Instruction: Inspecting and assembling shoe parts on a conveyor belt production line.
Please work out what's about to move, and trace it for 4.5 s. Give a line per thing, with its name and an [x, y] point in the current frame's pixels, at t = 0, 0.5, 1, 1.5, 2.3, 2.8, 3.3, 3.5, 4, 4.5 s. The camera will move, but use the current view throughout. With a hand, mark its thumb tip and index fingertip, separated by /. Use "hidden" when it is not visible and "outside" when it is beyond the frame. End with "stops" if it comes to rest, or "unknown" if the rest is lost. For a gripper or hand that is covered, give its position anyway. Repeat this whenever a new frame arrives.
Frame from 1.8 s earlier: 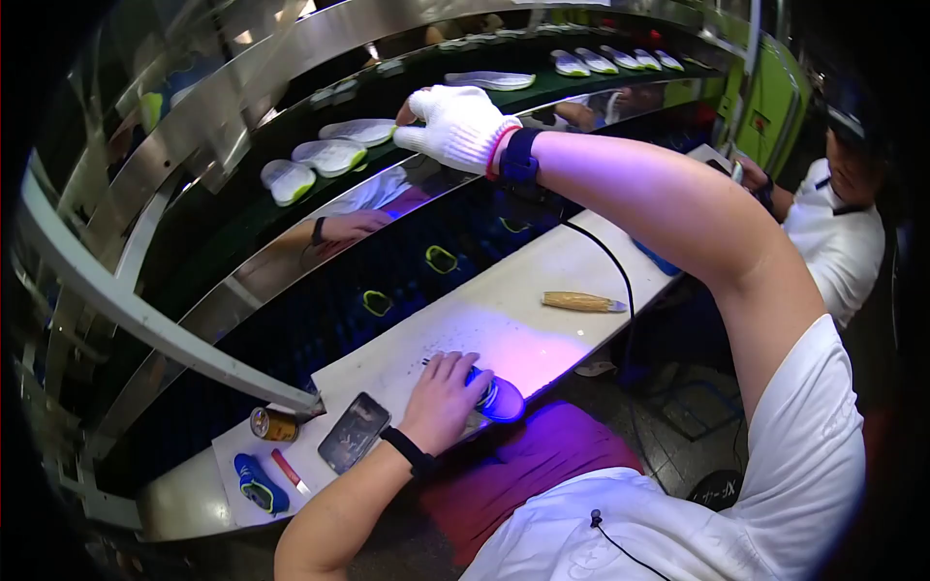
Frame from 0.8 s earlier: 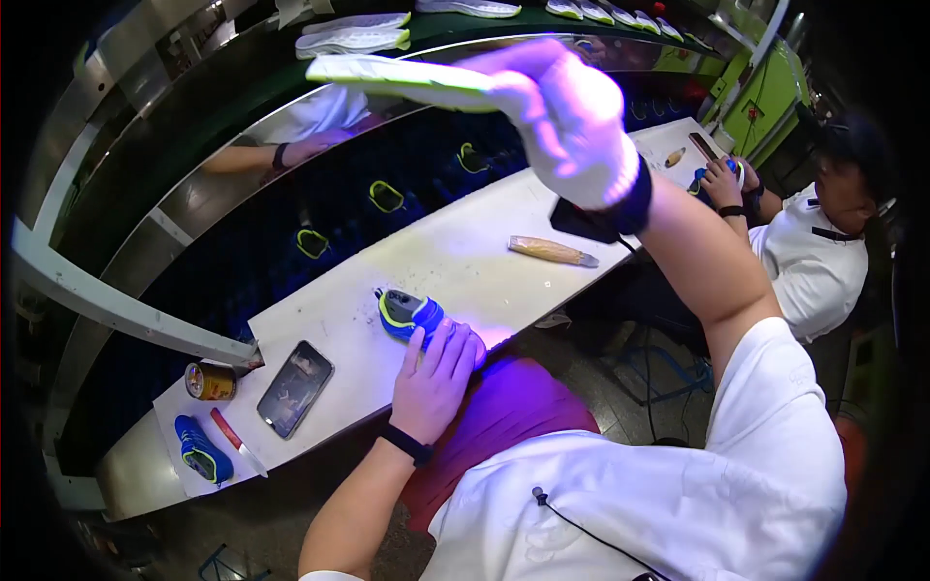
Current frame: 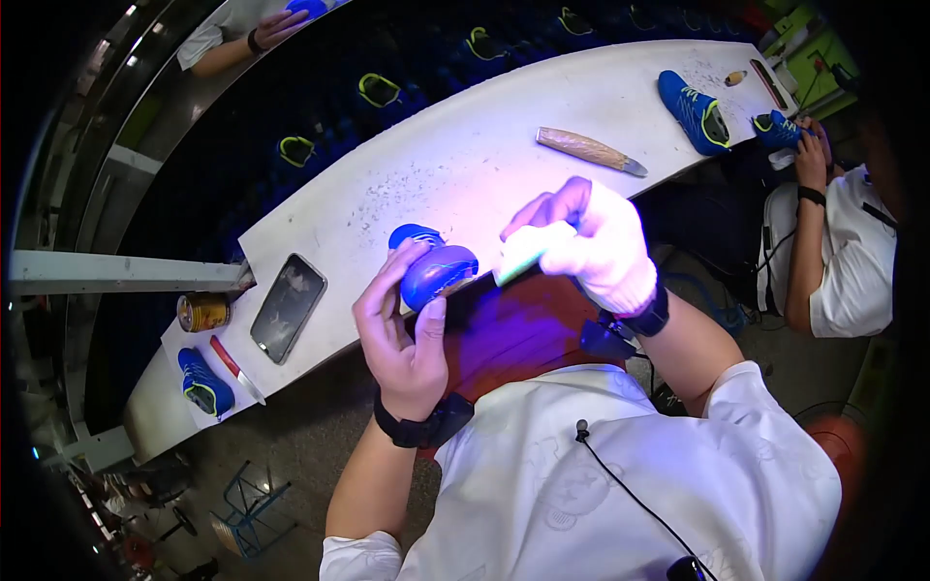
blue shoe upper: [432, 267] [421, 263] [432, 275] [436, 294] [406, 316] [384, 328] [445, 272] [476, 272] [452, 275] [496, 249]
white and lime sole: [529, 250] [560, 334] [458, 315] [461, 330] [414, 360] [403, 357] [455, 313] [504, 306] [488, 311] [508, 279]
left hand: [441, 298]/[402, 271] [422, 303]/[391, 303] [446, 340]/[416, 325] [453, 347]/[413, 346] [430, 371]/[402, 323] [408, 363]/[355, 305] [448, 338]/[424, 268] [481, 328]/[451, 279] [498, 318]/[455, 316] [476, 320]/[451, 276]
right hand: [538, 262]/[547, 232] [582, 341]/[582, 295] [453, 325]/[473, 303] [461, 343]/[480, 315] [447, 346]/[449, 320] [420, 350]/[422, 319] [468, 338]/[476, 261] [492, 348]/[474, 269] [479, 351]/[461, 276] [546, 243]/[539, 220]

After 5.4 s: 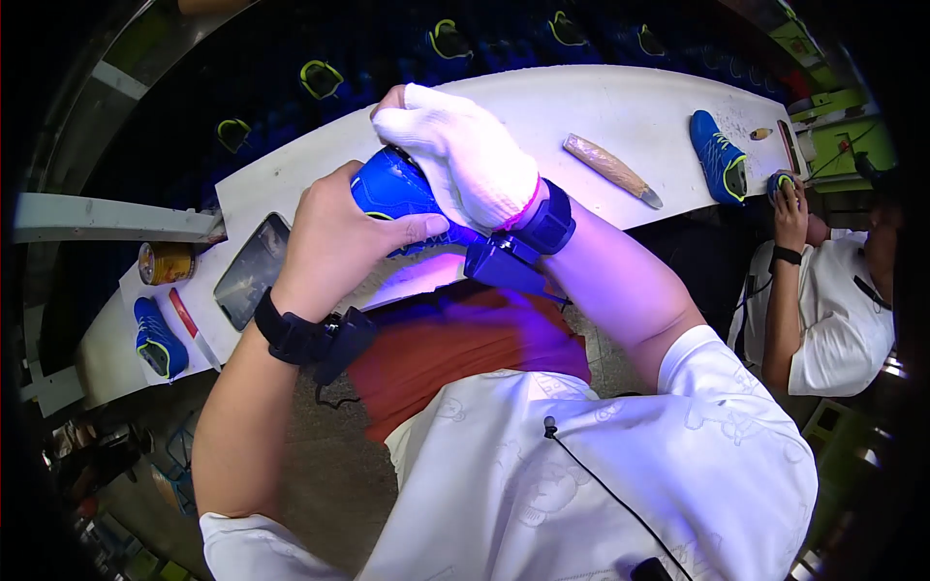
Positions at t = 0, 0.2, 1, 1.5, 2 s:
blue shoe upper: [404, 196] [446, 182] [410, 255] hidden hidden
white and lime sole: [421, 163] [470, 162] [418, 291] hidden hidden
left hand: [433, 227]/[403, 194] [476, 209]/[419, 177] [429, 303]/[387, 257] [383, 382]/[298, 285] [291, 315]/[269, 276]
right hand: [392, 118]/[389, 137] [435, 113]/[428, 135] [455, 304]/[426, 209] unknown

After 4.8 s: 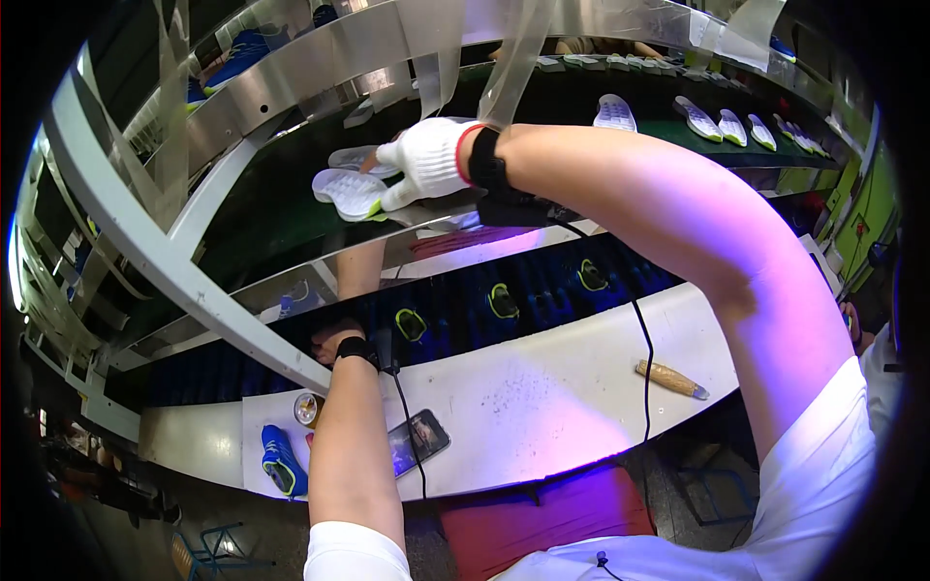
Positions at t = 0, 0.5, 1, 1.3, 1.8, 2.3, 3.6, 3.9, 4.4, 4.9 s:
blue shoe upper: [328, 334] [347, 340] [521, 398] [563, 407] [569, 451] [575, 463] [532, 478] [508, 488] [501, 491] [591, 458]
white and lime sole: [359, 158] [421, 146] [504, 136] [695, 360] [648, 427] [594, 488] [543, 503] [521, 512] [528, 505] [602, 483]
left hand: [347, 317]/[336, 331] [361, 316]/[362, 329] [493, 390]/[509, 396] [567, 422]/[549, 399] [579, 459]/[564, 436] [568, 503]/[556, 485] [516, 508]/[512, 491] [518, 531]/[494, 505] [514, 513]/[478, 477] [584, 505]/[575, 464]
right hand: [408, 202]/[387, 166] [463, 173]/[462, 167] [535, 165]/[538, 161] [727, 356]/[722, 330] [657, 421]/[661, 409] [595, 494]/[603, 479] [544, 512]/[560, 490] [532, 514]/[544, 487] [514, 514]/[533, 494] [593, 516]/[601, 459]

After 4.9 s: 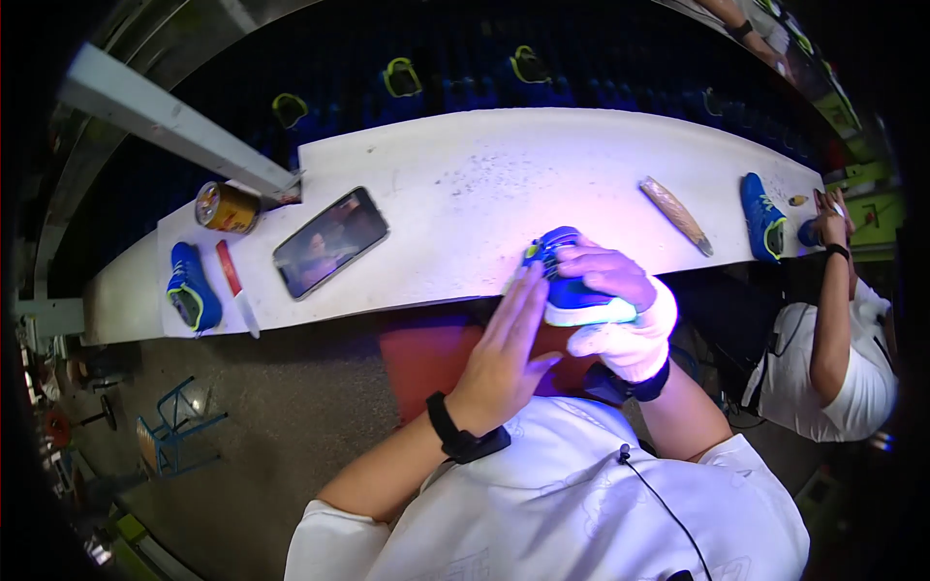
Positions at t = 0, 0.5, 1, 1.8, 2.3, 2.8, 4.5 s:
blue shoe upper: [567, 273] [562, 274] [588, 266] [510, 225] [531, 203] [561, 229] hidden
white and lime sole: [589, 312] [583, 317] [605, 306] [550, 196] [556, 179] [579, 262] hidden
blue shoe upper: [291, 115] [291, 115] [291, 115] [291, 115] [291, 115] [291, 115] [253, 107]
left hand: [546, 341]/[542, 279] [563, 328]/[534, 301] [603, 324]/[567, 299] [540, 272]/[516, 197] [562, 230]/[509, 206] [556, 314]/[564, 216] [342, 33]/[331, 33]
right hand: [565, 361]/[588, 276] [549, 357]/[571, 277] [599, 329]/[618, 279] [513, 212]/[518, 180] [532, 136]/[522, 155] [579, 311]/[577, 182] outside

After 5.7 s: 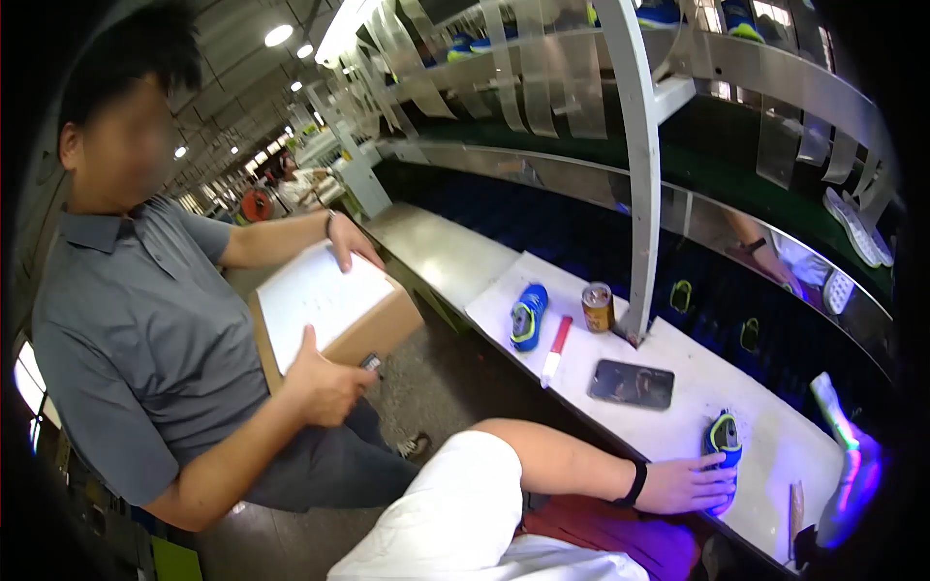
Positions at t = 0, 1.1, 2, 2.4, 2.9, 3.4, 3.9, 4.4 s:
blue shoe upper: [722, 458] [753, 483] [720, 480] [697, 474] [683, 469] [732, 503] [729, 478] [756, 498]
white and lime sole: [838, 421] [720, 509] [678, 502] [663, 499] [685, 498] [702, 508] [720, 518] [731, 535]
left hand: [698, 506]/[725, 498] [705, 515]/[707, 494] [693, 500]/[699, 483] [654, 505]/[676, 479] [662, 503]/[683, 456] [716, 533]/[743, 480] [708, 527]/[703, 509] [714, 539]/[720, 510]
right hand: [836, 480]/[844, 457] [722, 513]/[730, 513] [668, 512]/[696, 506] [658, 507]/[692, 495] [680, 488]/[696, 496] [713, 527]/[719, 504] [704, 525]/[735, 495] [734, 537]/[754, 522]

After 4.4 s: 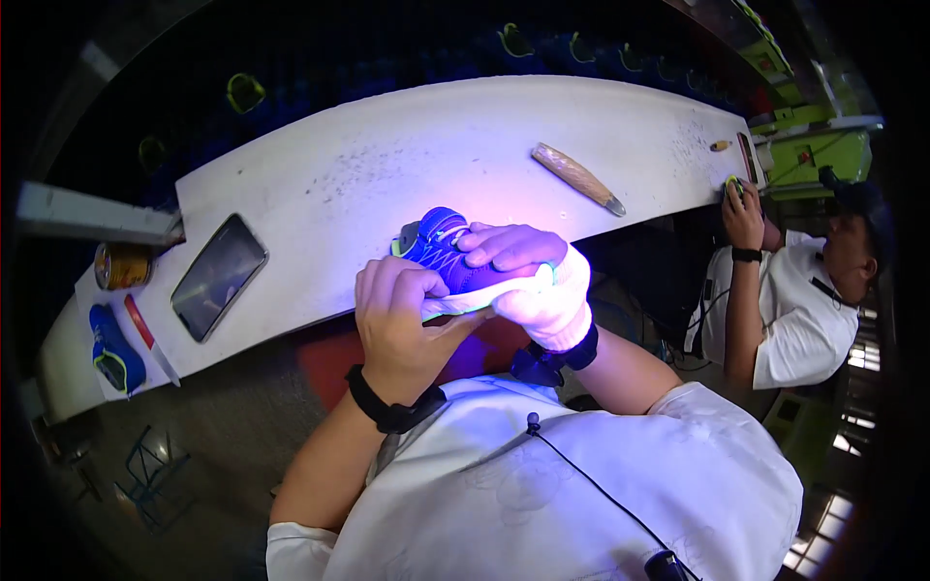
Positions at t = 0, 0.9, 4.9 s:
blue shoe upper: [458, 257] [359, 231] hidden
white and lime sole: [487, 295] [426, 189] hidden
left hand: [474, 306]/[434, 284] [392, 266]/[346, 204] [232, 343]/[189, 324]
right hand: [492, 304]/[500, 261] [416, 122]/[406, 136] unknown

